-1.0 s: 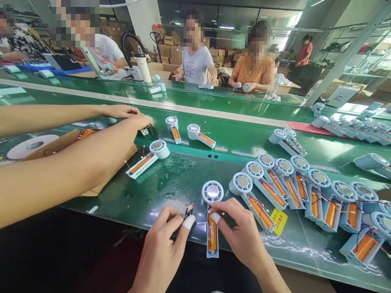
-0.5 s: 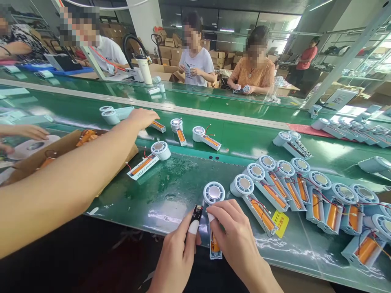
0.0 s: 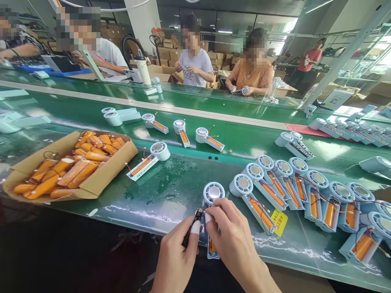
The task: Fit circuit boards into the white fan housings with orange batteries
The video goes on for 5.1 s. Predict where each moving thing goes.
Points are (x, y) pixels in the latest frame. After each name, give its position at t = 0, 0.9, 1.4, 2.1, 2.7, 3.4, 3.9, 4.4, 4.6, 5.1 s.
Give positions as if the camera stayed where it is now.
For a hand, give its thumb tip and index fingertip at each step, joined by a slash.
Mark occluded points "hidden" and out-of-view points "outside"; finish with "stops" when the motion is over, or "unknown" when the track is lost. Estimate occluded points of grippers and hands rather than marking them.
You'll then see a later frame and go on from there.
white fan housing with orange battery: (213, 208) (212, 213) (210, 211) (210, 216) (209, 216) (209, 213) (208, 216) (208, 214) (208, 217) (205, 220)
black circuit board: (192, 225) (196, 222) (196, 222) (192, 222) (189, 227) (191, 224) (189, 225) (187, 228) (183, 228) (183, 229)
left hand: (196, 227)/(203, 218) (196, 226)/(205, 218) (195, 224)/(205, 218) (198, 222)/(205, 215) (194, 231)/(200, 225) (194, 225)/(201, 223) (193, 222)/(194, 210) (193, 226)/(197, 213) (193, 224)/(198, 215) (189, 228)/(197, 211)
right hand: (213, 214)/(206, 217) (211, 216)/(201, 213) (207, 219)/(200, 215) (214, 206)/(212, 200) (206, 220)/(198, 224) (209, 233)/(192, 231) (211, 216)/(202, 213) (210, 214)/(201, 217) (209, 214)/(199, 209) (211, 225)/(203, 208)

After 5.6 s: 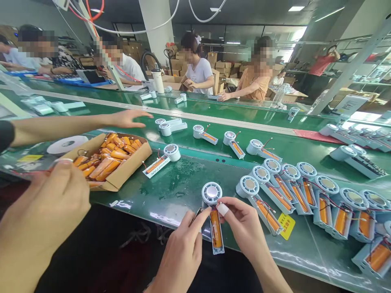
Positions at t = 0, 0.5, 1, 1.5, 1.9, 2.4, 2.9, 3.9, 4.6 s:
black circuit board: (195, 217) (196, 220) (200, 216) (196, 220) (199, 219) (223, 241) (238, 213) (236, 235) (230, 222)
left hand: (195, 227)/(211, 207) (196, 221)/(200, 203) (198, 228)/(208, 211) (200, 218)/(208, 209) (199, 220)/(210, 211) (214, 218)/(214, 213) (213, 212)/(213, 204) (223, 221)/(225, 206) (215, 208)/(215, 200)
right hand: (218, 205)/(214, 206) (220, 210)/(209, 209) (218, 211)/(209, 213) (214, 211)/(203, 210) (214, 211)/(204, 212) (217, 215)/(213, 212) (229, 214)/(229, 203) (234, 214)/(236, 251) (229, 231)/(226, 209)

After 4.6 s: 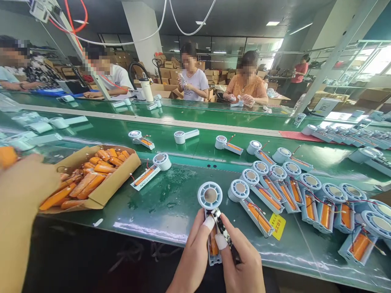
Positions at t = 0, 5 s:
white fan housing with orange battery: (211, 218) (204, 195)
black circuit board: (223, 230) (209, 203)
white fan housing with orange battery: (249, 206) (258, 199)
left hand: (208, 216)/(209, 207) (247, 239)/(251, 215)
right hand: (223, 239)/(218, 216) (281, 237)/(262, 220)

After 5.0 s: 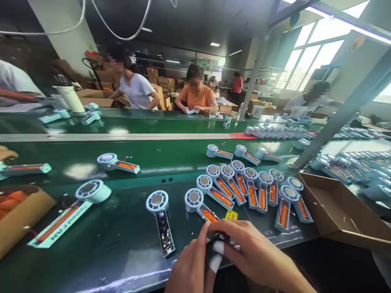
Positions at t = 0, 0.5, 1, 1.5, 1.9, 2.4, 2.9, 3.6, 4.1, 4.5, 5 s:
white fan housing with orange battery: (203, 210) (194, 233) (189, 243) (190, 240) (183, 246) (188, 240) (187, 248) stops
black circuit board: (219, 240) (161, 246) (170, 259) (181, 253) (152, 265) (180, 282) (154, 265) (155, 253) (162, 260) (164, 257) (167, 255)
left hand: (202, 255)/(205, 226) (165, 258)/(168, 246) (173, 264)/(180, 254) (180, 249)/(188, 248) (171, 247)/(167, 244) (166, 279)/(183, 256) (172, 249)/(169, 244) (175, 237)/(178, 243) (180, 250)/(181, 250) (180, 246)/(182, 253) (182, 243)/(184, 256)
right hand: (227, 239)/(210, 230) (205, 234)/(198, 235) (194, 245)/(186, 247) (205, 220)/(201, 220) (189, 251)/(170, 249) (187, 251)/(179, 258) (204, 249)/(192, 255) (187, 250)/(177, 247) (191, 245)/(186, 252) (191, 247)/(182, 246) (187, 254)/(180, 247)

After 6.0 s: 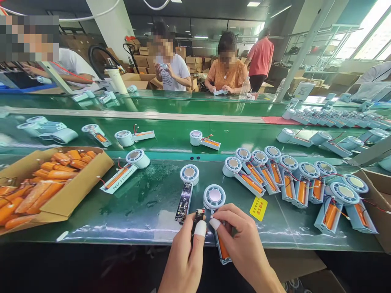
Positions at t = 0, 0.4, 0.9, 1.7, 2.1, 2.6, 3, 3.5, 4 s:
left hand: (203, 224)/(203, 218) (205, 225)/(210, 235) (200, 228)/(212, 227) (199, 227)/(205, 220) (194, 230)/(206, 210) (192, 228)/(197, 209) (197, 227)/(202, 218) (196, 231)/(204, 217) (196, 226)/(204, 217)
right hand: (217, 220)/(210, 224) (221, 218)/(211, 223) (220, 217)/(209, 220) (242, 217)/(225, 212) (221, 211)/(216, 212) (214, 214)/(206, 215) (214, 216)/(207, 221) (213, 216)/(206, 219) (211, 216)/(201, 218)

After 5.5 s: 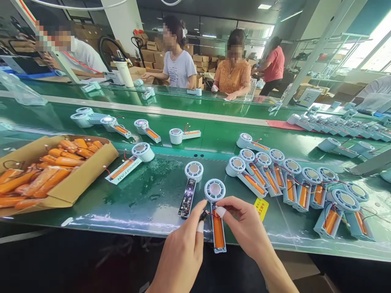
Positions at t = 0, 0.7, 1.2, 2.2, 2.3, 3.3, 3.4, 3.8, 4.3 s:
black circuit board: (203, 216) (206, 215) (204, 214) (238, 231) (240, 235) (242, 242) (241, 227) (229, 212) (225, 241)
left hand: (195, 225)/(207, 205) (198, 227)/(210, 212) (198, 219)/(213, 210) (213, 211)/(218, 226) (216, 212)/(218, 231) (221, 216)/(218, 200) (220, 215)/(218, 200) (215, 208)/(212, 198) (216, 213)/(218, 213)
right hand: (218, 208)/(214, 208) (218, 213)/(211, 216) (217, 212)/(209, 210) (224, 212)/(223, 212) (224, 215)/(223, 215) (235, 225)/(230, 212) (232, 225)/(231, 209) (240, 220)/(230, 217) (223, 242)/(231, 266)

